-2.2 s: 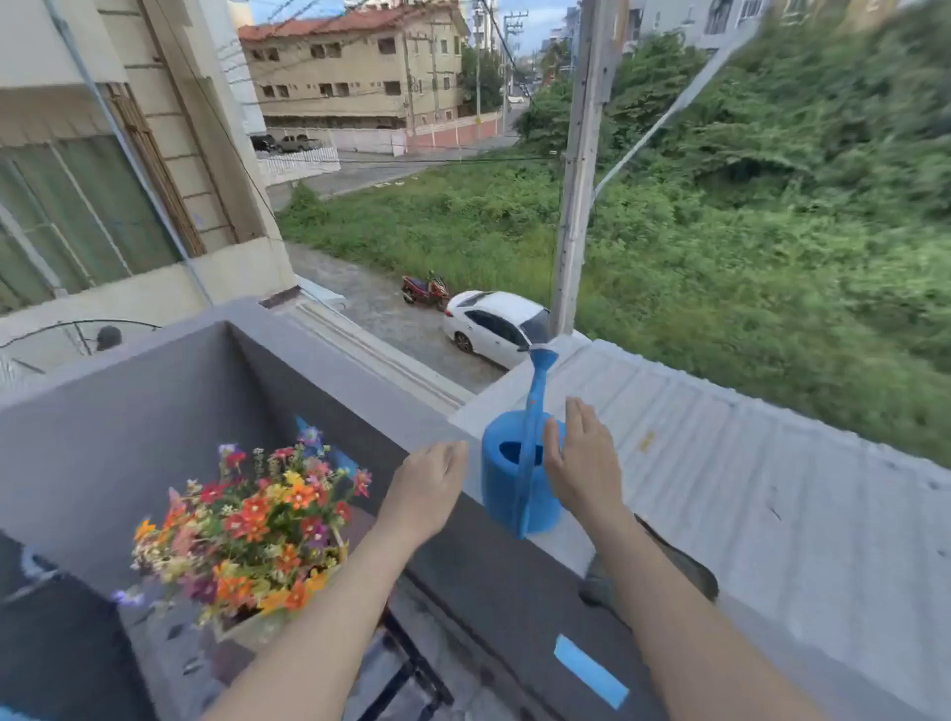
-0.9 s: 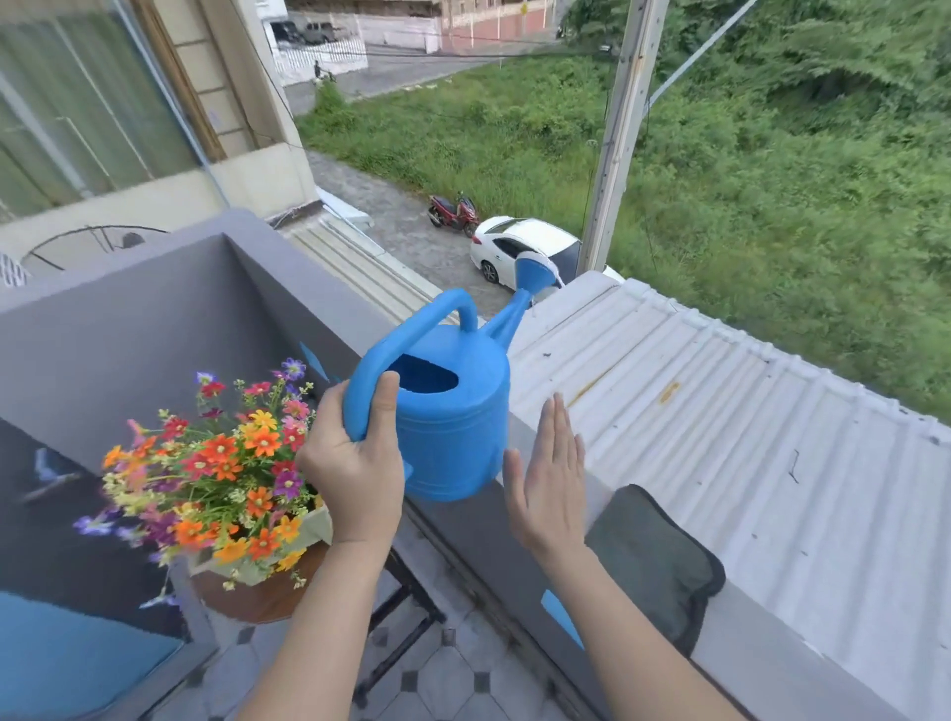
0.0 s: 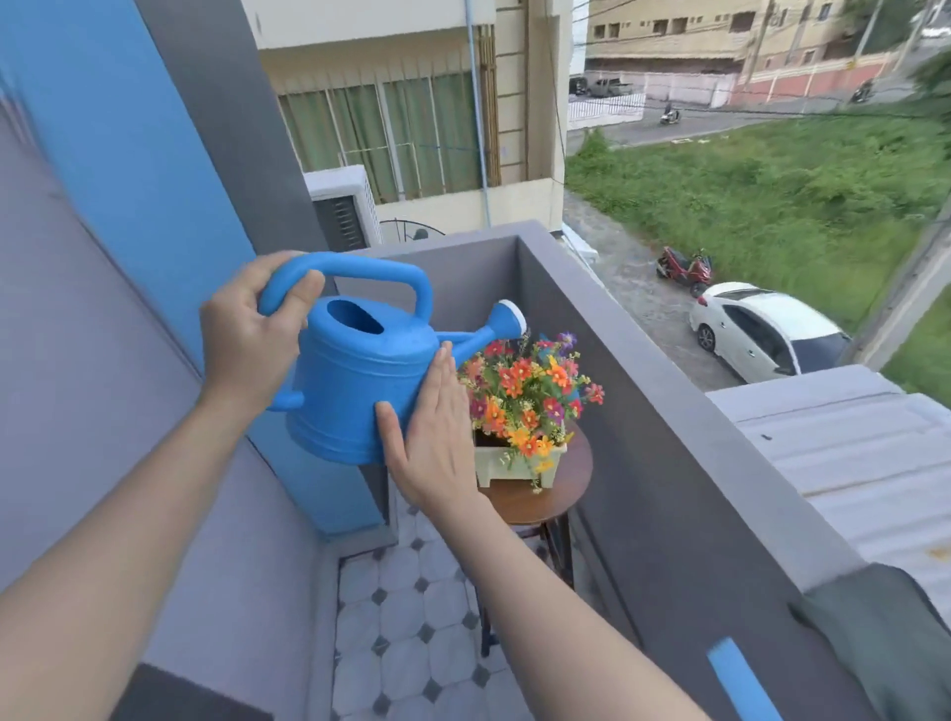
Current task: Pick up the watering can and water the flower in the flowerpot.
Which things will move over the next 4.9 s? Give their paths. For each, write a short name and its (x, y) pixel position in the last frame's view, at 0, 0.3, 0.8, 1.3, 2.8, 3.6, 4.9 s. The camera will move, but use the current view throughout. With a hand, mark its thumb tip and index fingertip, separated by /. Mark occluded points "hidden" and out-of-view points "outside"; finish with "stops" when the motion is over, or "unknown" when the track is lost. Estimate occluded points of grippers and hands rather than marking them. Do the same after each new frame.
blue watering can: (364, 379) (316, 397) (306, 388) (299, 383) (293, 353) (293, 336) (310, 340)
left hand: (313, 268)/(315, 257) (291, 282)/(290, 273) (310, 257)/(314, 257) (335, 245)/(335, 243) (327, 199)/(329, 203) (318, 181)/(318, 185) (360, 191)/(358, 202)
right hand: (382, 401)/(440, 348) (331, 428)/(399, 375) (318, 432)/(399, 375) (304, 430)/(405, 378) (309, 393)/(402, 342) (316, 369)/(387, 333) (327, 378)/(410, 343)

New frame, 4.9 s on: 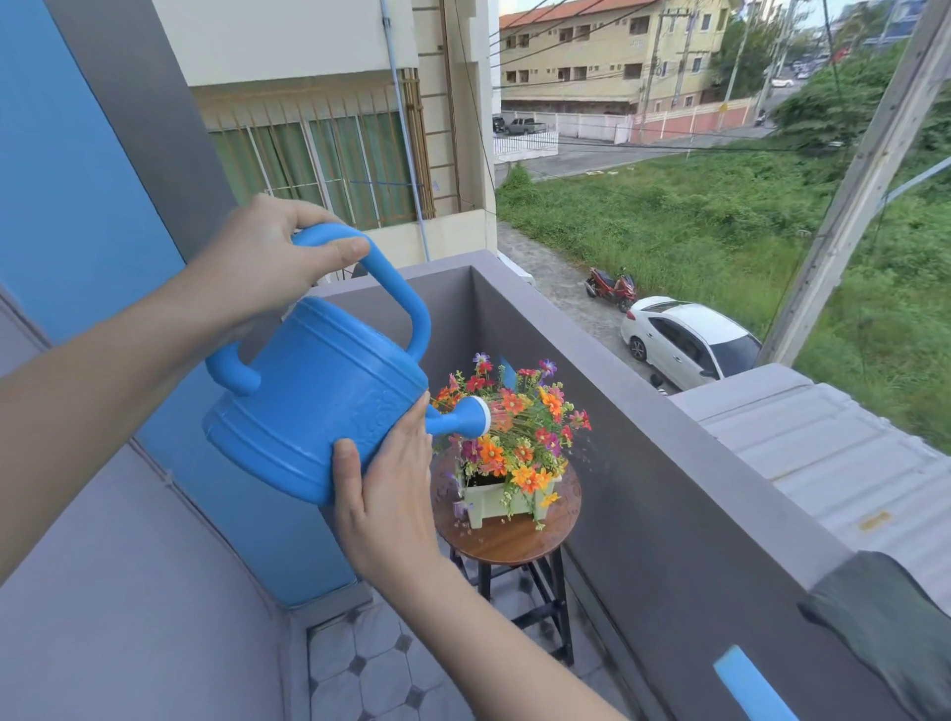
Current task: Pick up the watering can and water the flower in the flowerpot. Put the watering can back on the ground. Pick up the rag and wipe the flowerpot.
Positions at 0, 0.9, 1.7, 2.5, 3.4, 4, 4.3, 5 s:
blue watering can: (318, 398) (303, 401) (310, 456) (337, 662) (369, 704) (377, 699) stops
left hand: (366, 232)/(360, 243) (330, 241)/(330, 248) (223, 385)/(234, 405) (314, 692)/(325, 712) outside (286, 679)/(276, 667) (259, 565)/(255, 543) (765, 545)/(733, 508)
right hand: (346, 440)/(419, 389) (318, 444)/(405, 386) (330, 474)/(382, 412) (349, 672)/(351, 631) (385, 713)/(384, 675) (316, 653)/(321, 623) (299, 541)/(308, 508) (851, 561)/(870, 542)

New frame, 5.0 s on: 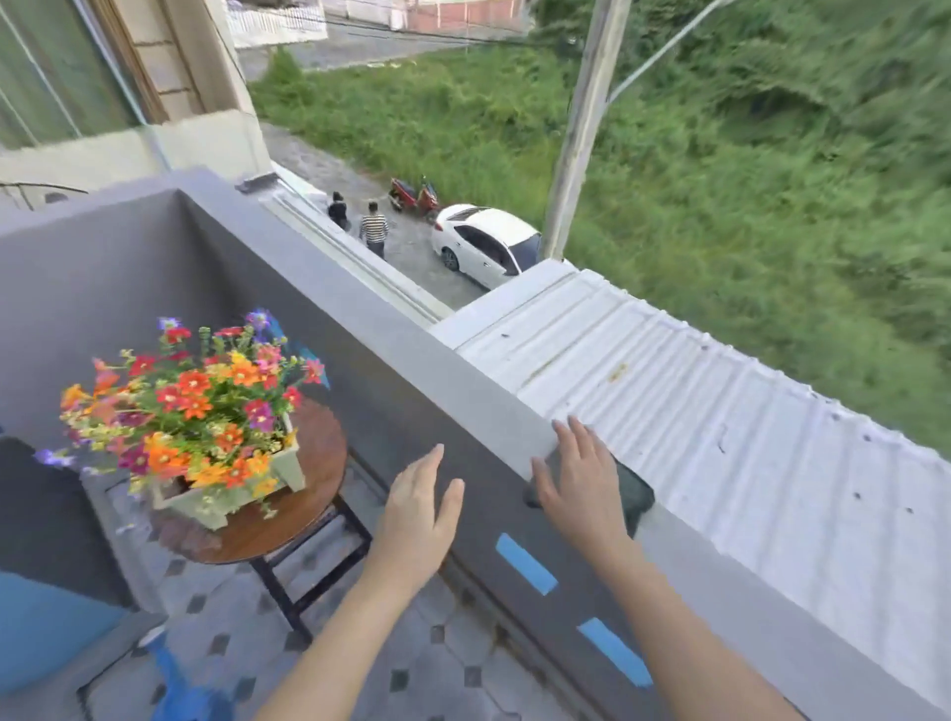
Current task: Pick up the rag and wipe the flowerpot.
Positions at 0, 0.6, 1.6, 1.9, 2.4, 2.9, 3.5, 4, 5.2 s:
pale green flowerpot with colorful flowers: (208, 443) (208, 443) (208, 443) (208, 443) (228, 446) (236, 437) outside outside outside
dark gray and yellow rag: (627, 491) (582, 500) (275, 611) (117, 690) (168, 600) (204, 567) outside outside hidden
left hand: (471, 472)/(451, 438) (582, 461)/(554, 451) (214, 570)/(231, 560) (68, 619)/(68, 612) (194, 526)/(168, 516) (228, 501)/(205, 478) outside outside unknown
right hand: (546, 457)/(565, 430) (595, 464)/(610, 465) (309, 537)/(306, 534) (253, 549)/(267, 531) (279, 490)/(301, 456) (285, 476)/(296, 455) (75, 305)/(108, 283) outside outside

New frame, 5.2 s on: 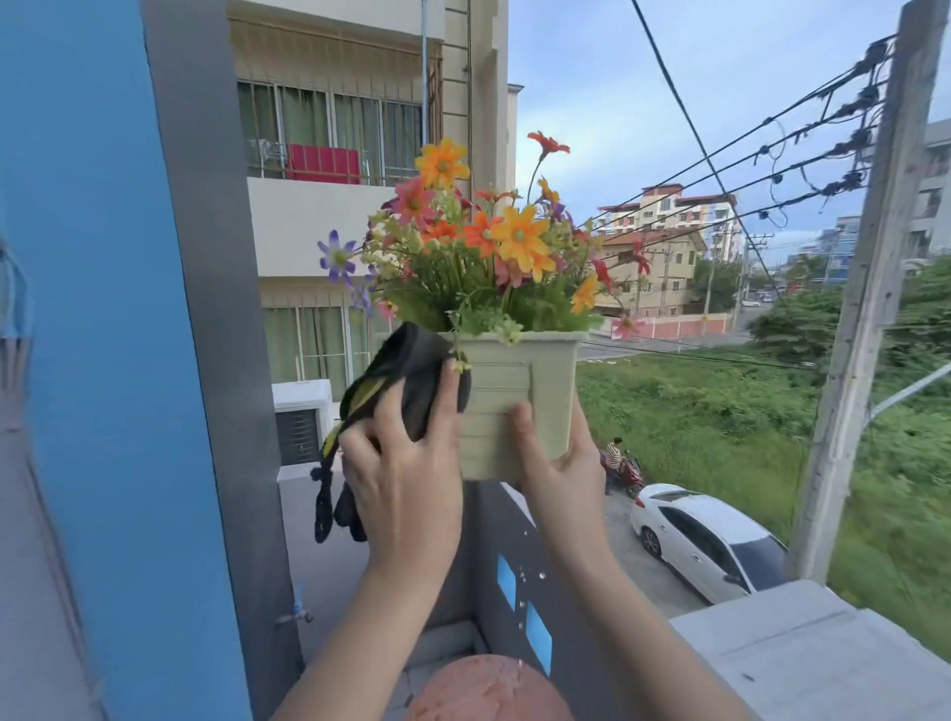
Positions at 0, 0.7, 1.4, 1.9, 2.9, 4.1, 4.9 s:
pale green flowerpot with colorful flowers: (498, 349) (507, 331) (515, 337) (513, 362) (482, 384) (484, 401) (475, 369)
dark gray and yellow rag: (389, 394) (431, 440) (451, 489) (435, 491) (368, 395) (379, 407) (358, 513)
left hand: (428, 420)/(444, 365) (440, 470)/(465, 420) (459, 508)/(488, 458) (438, 470)/(423, 411) (389, 409)/(375, 357) (379, 404)/(391, 376) (366, 429)/(384, 445)
right hand: (515, 406)/(545, 371) (542, 390)/(554, 371) (554, 399)/(561, 374) (562, 419)/(551, 406) (541, 447)/(505, 435) (540, 458)/(497, 450) (566, 424)/(523, 435)

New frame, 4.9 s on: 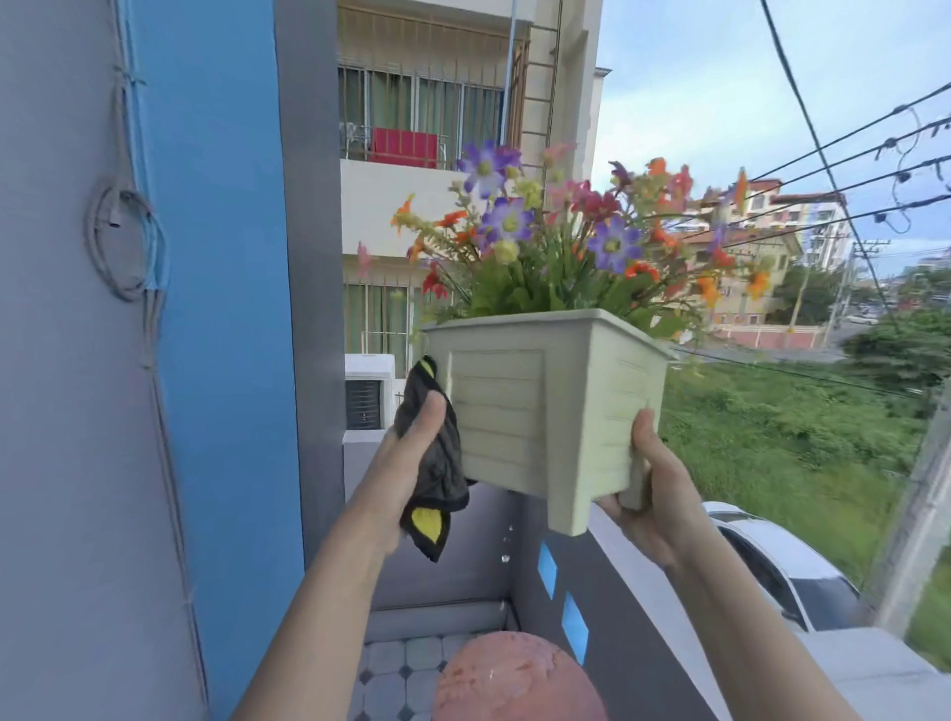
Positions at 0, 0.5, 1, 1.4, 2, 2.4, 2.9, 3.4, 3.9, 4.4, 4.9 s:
pale green flowerpot with colorful flowers: (553, 349) (516, 325) (531, 356) (520, 347) (551, 340) (582, 370) (567, 386) (566, 386) (539, 377) (487, 346) (507, 368)
dark gray and yellow rag: (435, 468) (414, 428) (439, 439) (434, 464) (465, 426) (473, 456) (466, 441) (479, 431) (418, 483) (394, 471) (409, 461)
left hand: (450, 393)/(461, 411) (453, 406)/(437, 411) (460, 416)/(447, 386) (468, 505)/(451, 425) (499, 476)/(492, 399) (487, 413)/(501, 395) (472, 391)/(473, 359) (489, 430)/(489, 393) (449, 447)/(446, 425) (431, 443)/(395, 427) (445, 440)/(424, 482)
right hand: (641, 411)/(595, 417) (581, 419)/(609, 392) (564, 420)/(554, 396) (554, 406)/(549, 380) (583, 411)/(564, 392) (674, 469)/(589, 443) (646, 478)/(573, 450) (637, 469)/(565, 446) (625, 480)/(567, 442) (593, 412)/(593, 365) (512, 456)/(539, 402)

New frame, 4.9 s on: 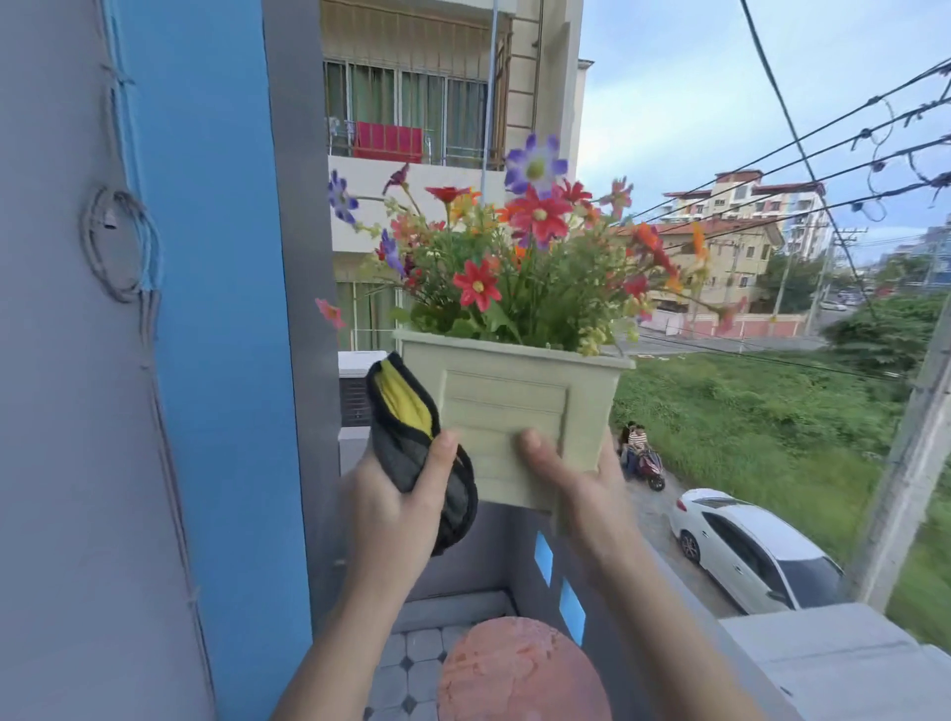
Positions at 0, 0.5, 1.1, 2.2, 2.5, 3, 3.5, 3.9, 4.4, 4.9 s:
pale green flowerpot with colorful flowers: (508, 357) (518, 345) (575, 368) (535, 362) (543, 374) (547, 368) (498, 365) (459, 355) (437, 372) (489, 398)
dark gray and yellow rag: (419, 446) (444, 462) (508, 444) (454, 389) (446, 459) (452, 426) (422, 468) (383, 470) (373, 486) (396, 483)
left hand: (453, 425)/(433, 466) (455, 443)/(433, 390) (501, 400)/(513, 369) (485, 418)/(483, 352) (444, 406)/(462, 398) (437, 376)/(461, 375) (454, 432)/(439, 428) (394, 422)/(392, 424) (379, 445)/(383, 458) (425, 474)/(410, 444)
right hand: (515, 438)/(537, 389) (554, 416)/(566, 375) (619, 427)/(594, 404) (590, 428)/(585, 388) (608, 433)/(577, 397) (627, 430)/(575, 407) (599, 407)/(549, 419) (562, 415)/(560, 396) (543, 412)/(485, 414) (499, 489)/(495, 437)

